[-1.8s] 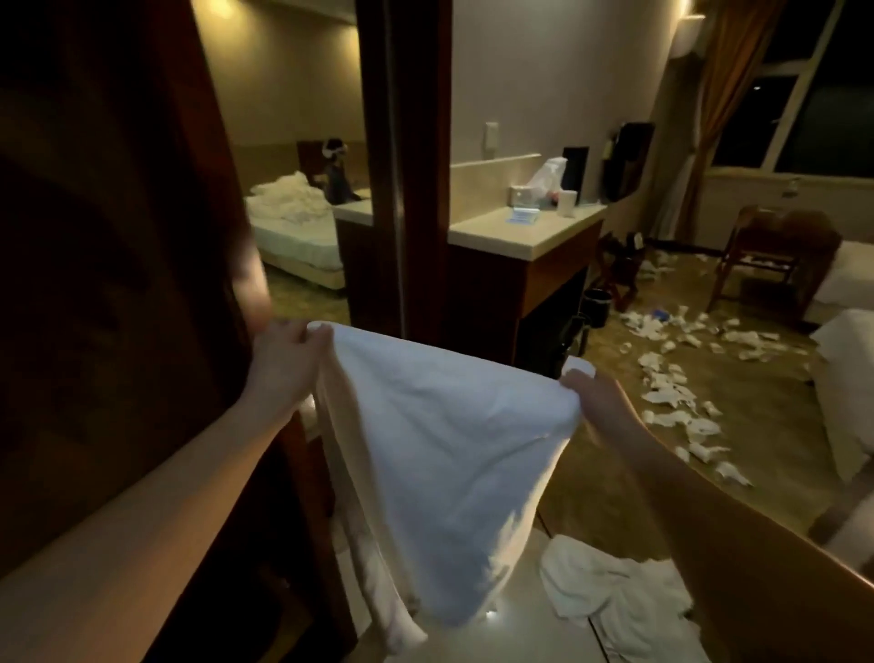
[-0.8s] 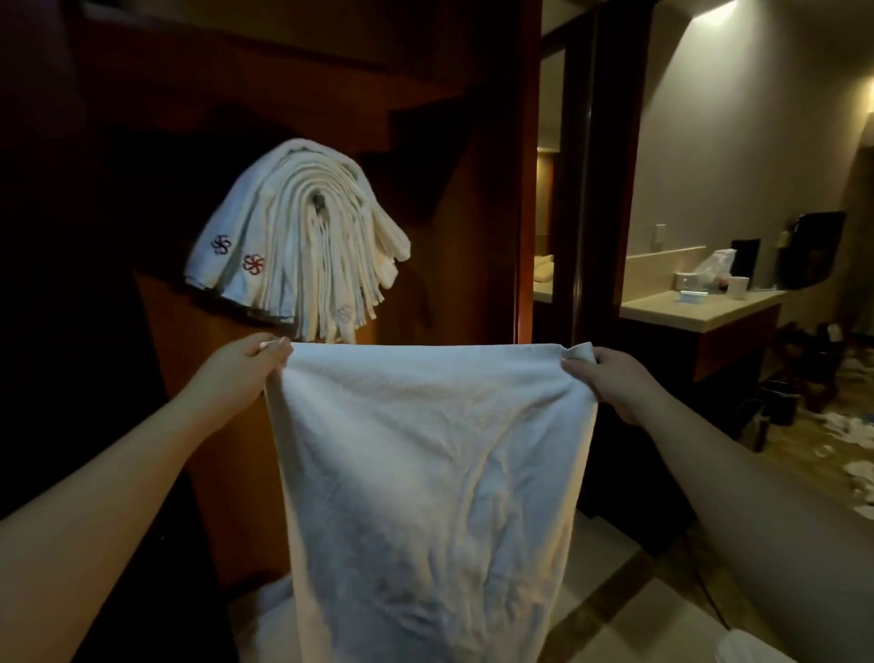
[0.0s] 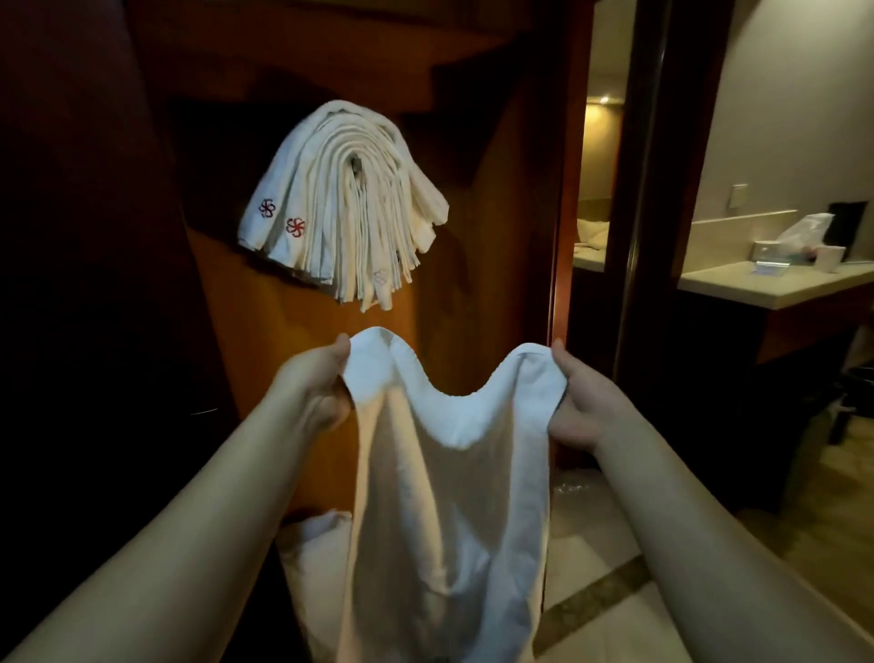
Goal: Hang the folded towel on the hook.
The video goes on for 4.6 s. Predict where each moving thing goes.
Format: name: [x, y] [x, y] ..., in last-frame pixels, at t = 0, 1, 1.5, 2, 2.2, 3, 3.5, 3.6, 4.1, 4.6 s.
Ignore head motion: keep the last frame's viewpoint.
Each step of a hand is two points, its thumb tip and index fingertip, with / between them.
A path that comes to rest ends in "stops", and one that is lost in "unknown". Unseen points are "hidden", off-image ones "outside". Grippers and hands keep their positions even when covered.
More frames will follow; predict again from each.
white towel with blue flower emblem: [448, 526] [489, 523] [466, 515] [452, 486] [436, 477] [434, 467] [426, 471] [423, 471] [395, 477] [404, 471]
left hand: [354, 341]/[368, 353] [437, 309]/[496, 341] [438, 290]/[488, 326] [424, 311]/[407, 292] [410, 322]/[401, 306] [398, 358]/[409, 350] [349, 360]/[321, 369] [325, 360]/[298, 365] [269, 310]/[264, 277] [297, 315]/[286, 317]
right hand: [547, 344]/[514, 367] [466, 334]/[475, 311] [454, 340]/[462, 302] [429, 310]/[410, 313] [424, 294]/[406, 303] [439, 274]/[416, 290] [457, 270]/[441, 290] [456, 278]/[441, 299] [434, 271]/[420, 290] [448, 263]/[433, 281]

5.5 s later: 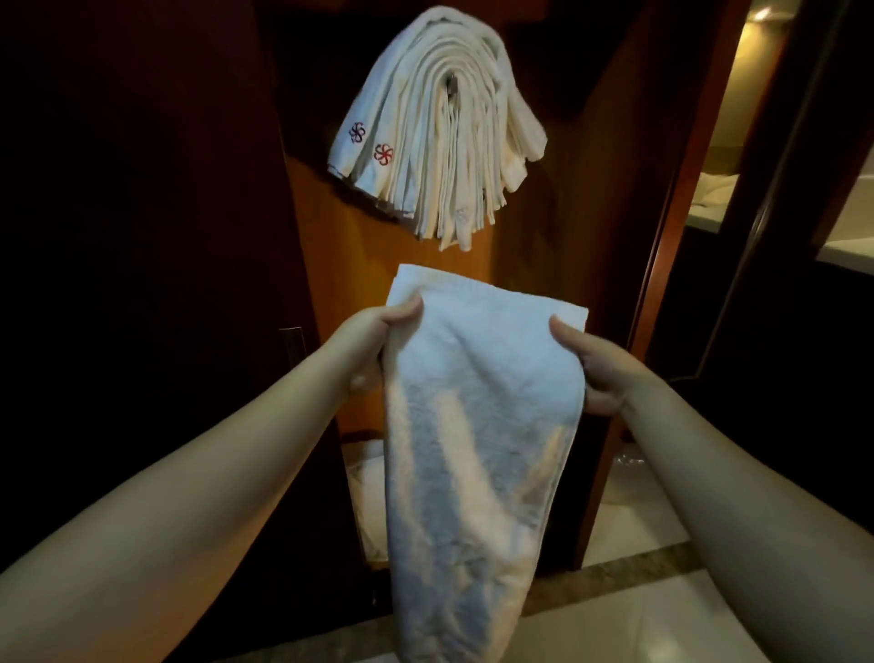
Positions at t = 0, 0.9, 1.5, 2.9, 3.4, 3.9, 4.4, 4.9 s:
white towel with blue flower emblem: [471, 458] [462, 530] [447, 497] [411, 443] [426, 427] [421, 425] [434, 430] [443, 416]
left hand: [430, 303]/[441, 319] [446, 431]/[462, 430] [437, 412]/[453, 396] [416, 340]/[431, 329] [413, 292]/[423, 296] [398, 274]/[394, 283] [399, 260]/[382, 270] [410, 255]/[402, 269]
right hand: [540, 326]/[511, 335] [454, 414]/[429, 435] [455, 388]/[436, 419] [458, 236]/[420, 265] [426, 369]/[408, 402] [424, 402]/[426, 389] [433, 417]/[428, 426] [451, 393]/[421, 395]

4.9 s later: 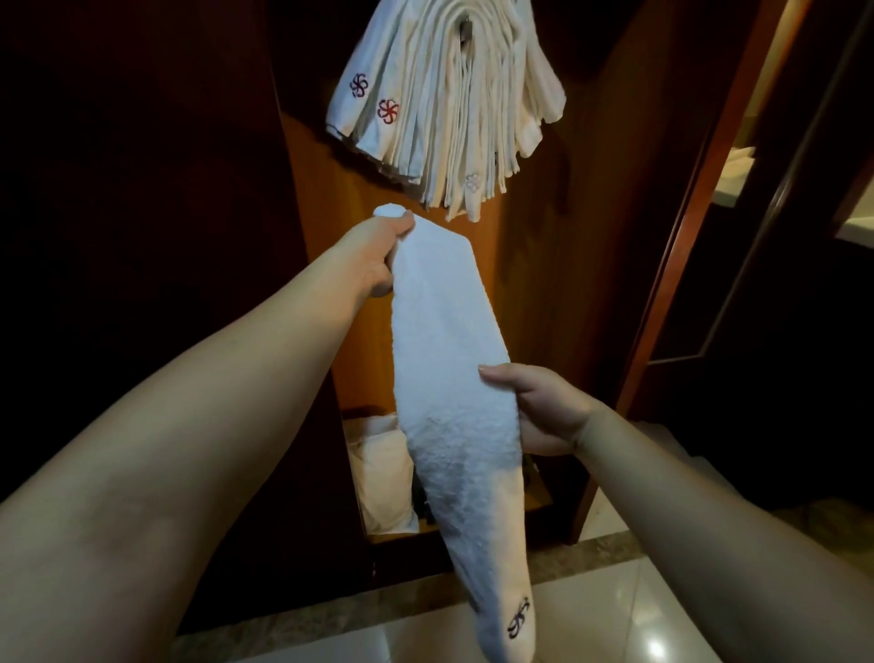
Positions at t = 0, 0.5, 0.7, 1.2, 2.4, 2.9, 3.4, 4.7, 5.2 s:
white towel with blue flower emblem: [460, 403] [490, 285] [496, 237] [511, 204] [505, 244] [504, 252] [512, 258] [519, 159] [446, 87]
left hand: [423, 224]/[414, 240] [418, 256]/[430, 277] [494, 323]/[461, 268] [468, 311]/[438, 270] [341, 322]/[339, 290] [281, 296]/[276, 283] [270, 302]/[284, 288] [411, 389]/[412, 389] [433, 168]/[482, 193]
right hand: [475, 381]/[437, 380] [532, 238]/[488, 253] [523, 198]/[501, 216] [538, 168]/[529, 186] [598, 208]/[589, 235] [587, 237]/[577, 236] [604, 247]/[578, 238] [569, 114]/[534, 139] [459, 36]/[446, 70]

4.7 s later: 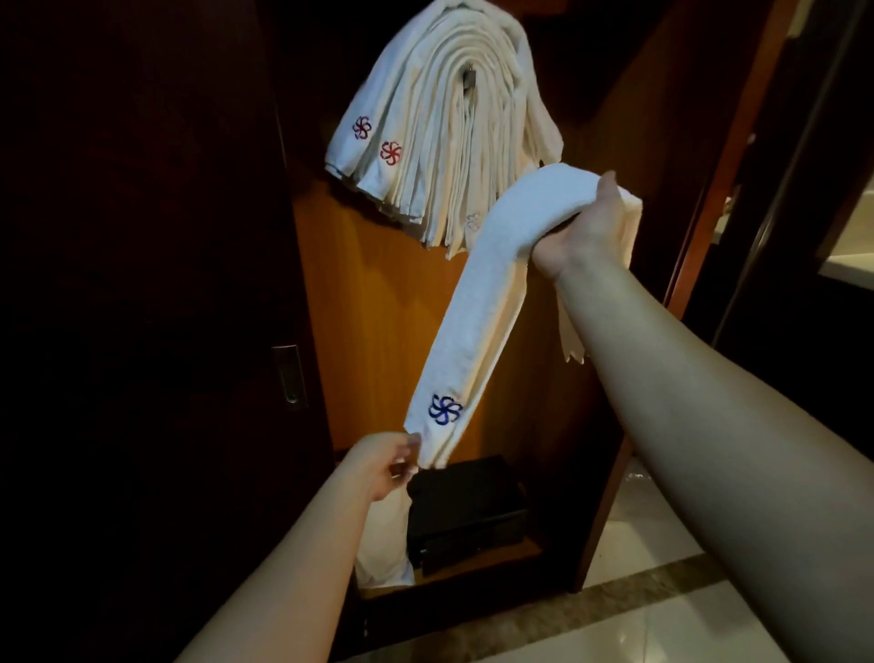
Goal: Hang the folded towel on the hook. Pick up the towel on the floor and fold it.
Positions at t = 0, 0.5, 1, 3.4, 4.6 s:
white towel with blue flower emblem: [535, 208] [465, 138] [486, 98] outside hidden
left hand: [419, 442]/[419, 442] [456, 220]/[499, 242] [423, 158]/[443, 191] [379, 122]/[370, 149] [628, 465]/[619, 457]
right hand: [591, 166]/[551, 188] [479, 89]/[461, 120] [500, 54]/[504, 81] [538, 109]/[548, 127] [665, 523]/[674, 516]

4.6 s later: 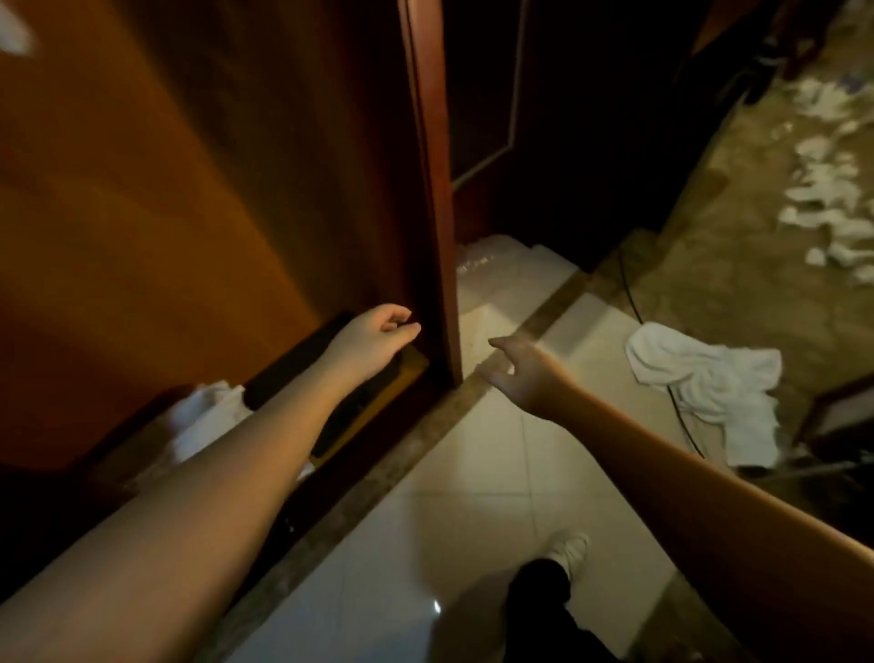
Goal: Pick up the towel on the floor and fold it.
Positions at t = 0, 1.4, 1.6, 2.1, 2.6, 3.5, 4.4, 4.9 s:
white hand towel: [737, 403] [737, 403] [737, 403] [736, 400] [741, 371] [760, 250] [703, 183] [505, 237]
left hand: [419, 321]/[413, 308] [675, 319]/[666, 323] [684, 335]/[676, 338] [704, 376]/[698, 377] [745, 363]/[732, 368] [744, 230]/[732, 234] [716, 8]/outside outside
right hand: [480, 367]/[491, 344] [729, 365]/[731, 380] [724, 375]/[729, 390] [720, 396]/[740, 408] [746, 363]/[742, 362] [813, 229]/[810, 228] [751, 71]/[714, 99] [617, 155]/[609, 170]

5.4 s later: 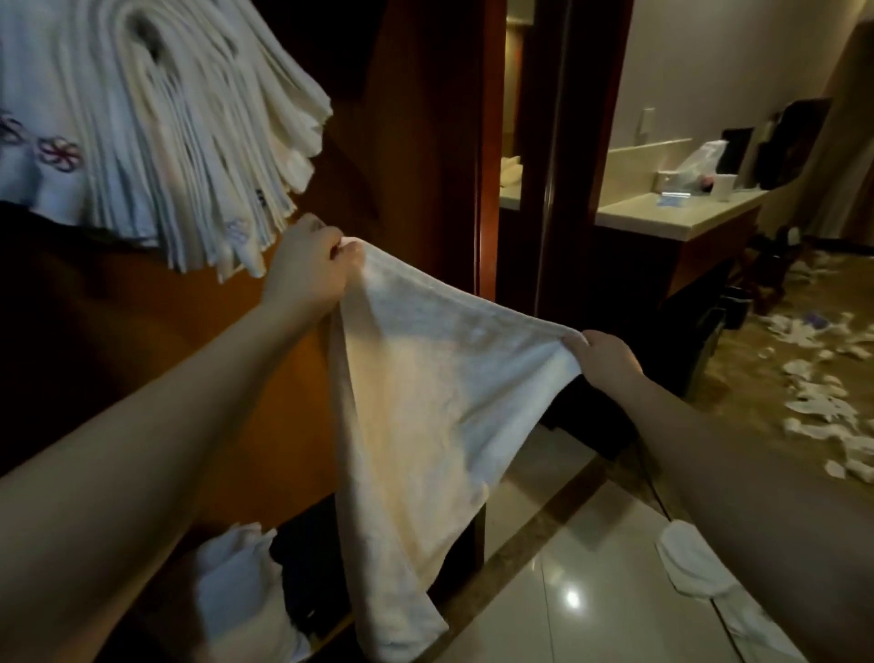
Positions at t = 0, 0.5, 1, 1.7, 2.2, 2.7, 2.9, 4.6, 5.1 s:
white hand towel: [423, 417] [393, 454] [388, 450] [396, 435] [351, 436] [356, 409] [369, 414] hidden [388, 491]
left hand: [353, 240]/[342, 248] [326, 278]/[329, 290] [341, 251]/[374, 260] [371, 257]/[387, 270] [290, 279]/[307, 284] [266, 260]/[287, 255] [257, 251]/[281, 242] unknown
right hand: [565, 335]/[569, 351] [445, 306]/[421, 306] [364, 257]/[363, 266] [359, 240]/[369, 262] [442, 316]/[450, 302] [447, 250]/[434, 251] [457, 226]/[447, 238] unknown

